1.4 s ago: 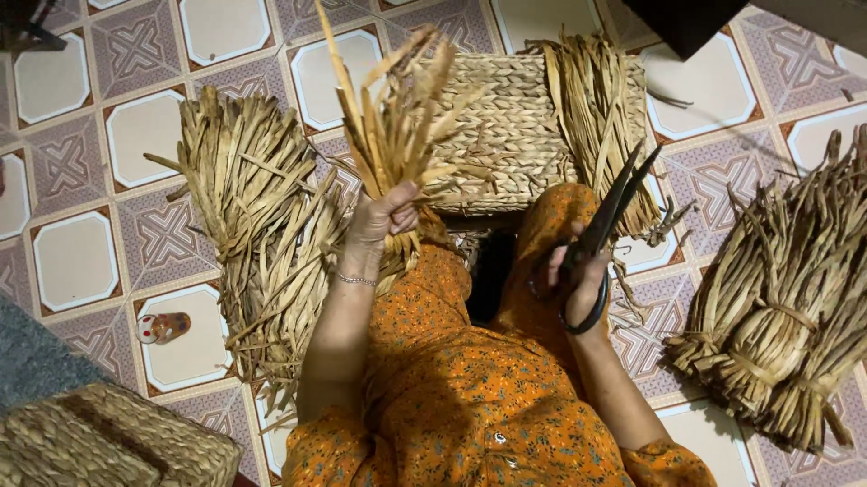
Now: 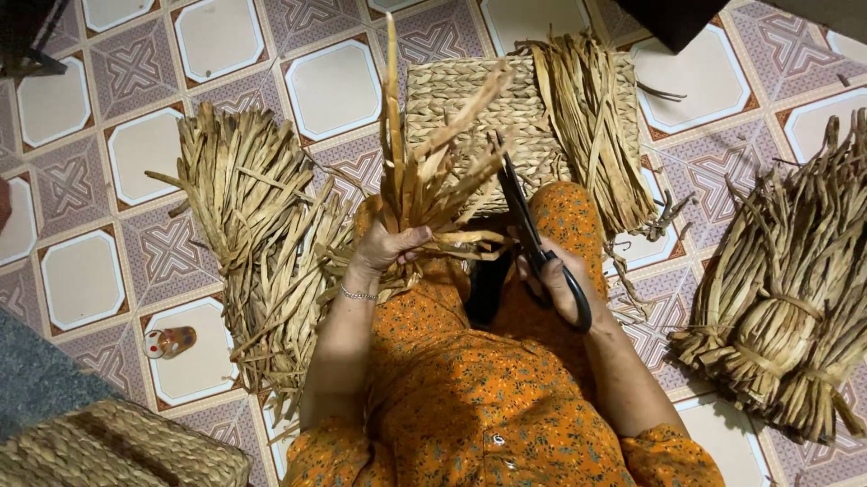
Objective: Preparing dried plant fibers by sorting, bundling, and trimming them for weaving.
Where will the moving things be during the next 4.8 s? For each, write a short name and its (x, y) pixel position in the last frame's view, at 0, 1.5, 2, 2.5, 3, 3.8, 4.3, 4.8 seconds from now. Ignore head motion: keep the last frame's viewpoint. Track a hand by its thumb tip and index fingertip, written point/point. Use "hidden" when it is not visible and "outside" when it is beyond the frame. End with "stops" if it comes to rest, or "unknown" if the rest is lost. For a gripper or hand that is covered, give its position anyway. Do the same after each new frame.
large black scissors: (534, 246) (528, 258) (520, 258) (530, 257) (533, 253) (524, 256) (525, 251) (552, 255)
handful of dried fiber strips: (410, 210) (427, 218) stops
left hand: (426, 226)/(426, 229) (423, 209)/(422, 210) (433, 204)/(434, 226) (435, 217)/(434, 237) (431, 205)/(431, 230) (428, 199)/(441, 209) (435, 214)/(435, 234) (437, 212)/(440, 227)
right hand: (553, 264)/(516, 236) (520, 296)/(534, 241) (510, 309)/(527, 247) (548, 290)/(525, 248) (534, 289)/(533, 244) (523, 292)/(516, 257) (524, 288)/(524, 242) (549, 286)/(533, 274)

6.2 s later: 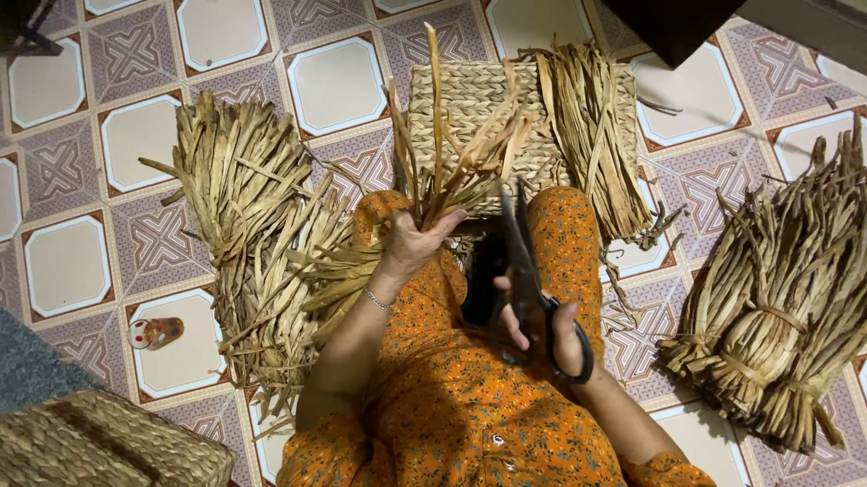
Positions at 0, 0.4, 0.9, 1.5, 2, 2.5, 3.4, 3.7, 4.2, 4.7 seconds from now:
large black scissors: (528, 287) (527, 259) (530, 272) (532, 264) (567, 264) (523, 257) (517, 258) (512, 254) (509, 261) (505, 256)
left hand: (458, 222)/(459, 213) (466, 223)/(460, 226) (475, 226)/(469, 215) (455, 199)/(447, 196) (454, 204)/(453, 194) (460, 206)/(461, 199) (458, 204)/(460, 195) (459, 206)/(459, 198) (453, 204)/(454, 196) (456, 207)/(452, 204)
right hand: (569, 303)/(499, 282) (512, 291)/(533, 246) (542, 305)/(525, 282) (539, 301)/(526, 284) (568, 286)/(537, 280) (514, 297)/(532, 246) (513, 293)/(521, 250) (512, 283)/(510, 250) (497, 291)/(510, 241) (497, 292)/(511, 240)

